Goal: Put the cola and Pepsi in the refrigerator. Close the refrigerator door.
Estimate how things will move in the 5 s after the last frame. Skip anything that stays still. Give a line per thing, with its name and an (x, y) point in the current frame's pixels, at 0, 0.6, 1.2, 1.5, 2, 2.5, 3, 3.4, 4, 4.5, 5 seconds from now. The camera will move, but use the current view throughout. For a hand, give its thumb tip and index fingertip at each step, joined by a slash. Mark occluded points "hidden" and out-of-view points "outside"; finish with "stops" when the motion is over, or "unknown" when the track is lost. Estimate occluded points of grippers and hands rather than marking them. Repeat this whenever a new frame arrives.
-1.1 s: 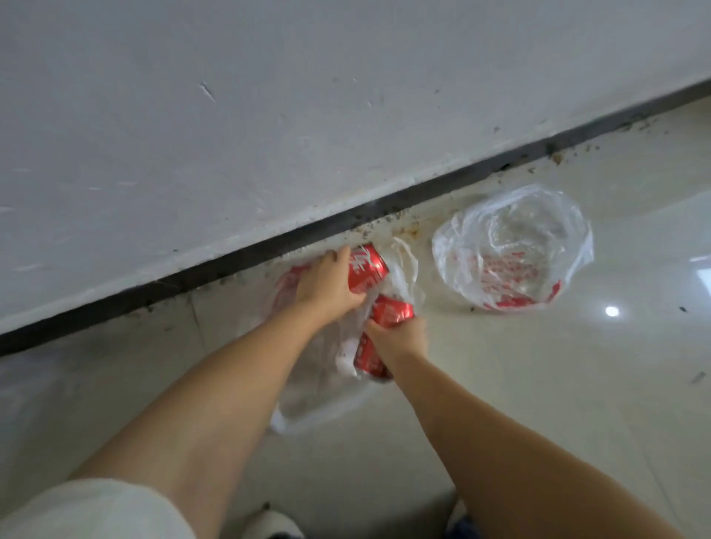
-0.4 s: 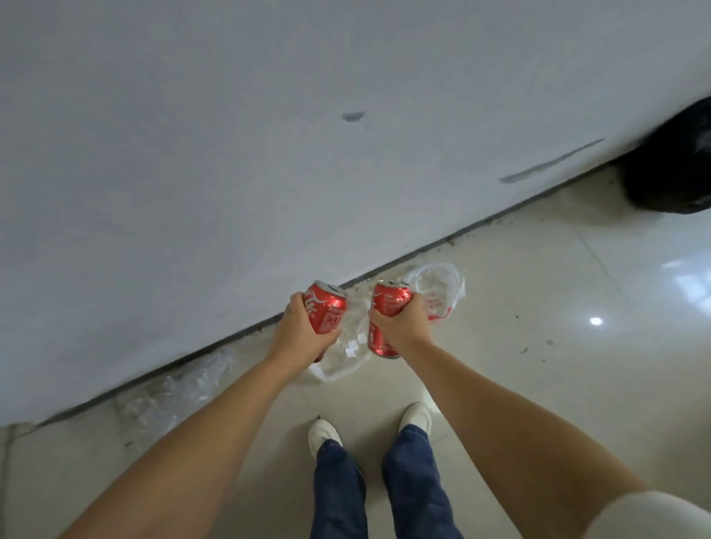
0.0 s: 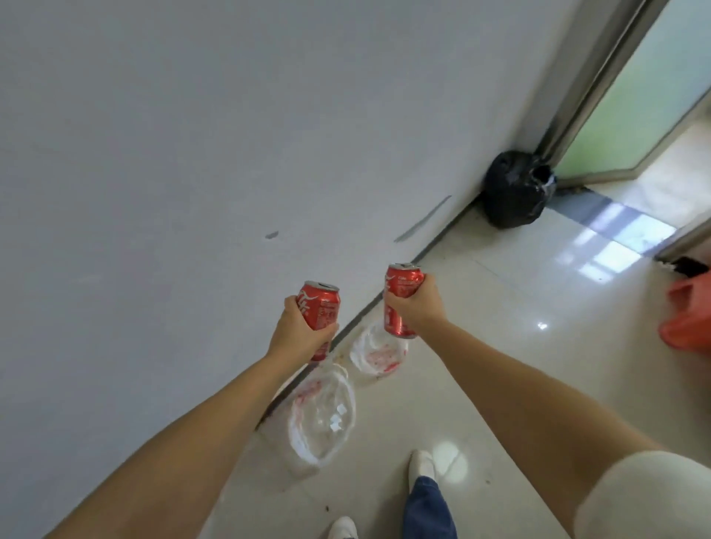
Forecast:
red Coca-Cola can: (318, 317) outside hidden hidden hidden hidden hidden hidden hidden hidden hidden
red Coca-Cola can: (402, 299) outside hidden hidden hidden hidden hidden hidden hidden hidden hidden
left hand: (338, 324)/(308, 299) outside unknown
right hand: (385, 297)/(410, 280) outside unknown

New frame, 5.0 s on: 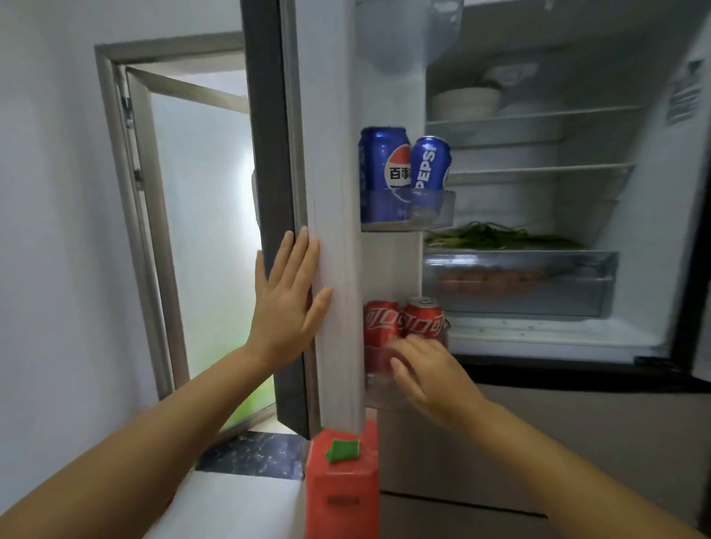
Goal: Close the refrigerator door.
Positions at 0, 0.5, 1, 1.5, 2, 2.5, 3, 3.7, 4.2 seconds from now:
left refrigerator door: (339, 211) (449, 213) (444, 200) (444, 205) (597, 251) stops
right refrigerator door: outside outside outside outside outside outside outside outside (662, 177)
left hand: (335, 280)/(316, 232) (523, 272)/(541, 266) (561, 244)/(561, 200) (548, 238)/(546, 205) (575, 277)/(578, 234) outside outside (702, 294)/outside (560, 270)/(580, 249)
right hand: (391, 361)/(384, 351) (526, 337)/(540, 301) (529, 312)/(546, 283) (522, 303)/(529, 281) (654, 343)/(663, 314) outside outside (654, 343)/outside (571, 310)/(579, 283)

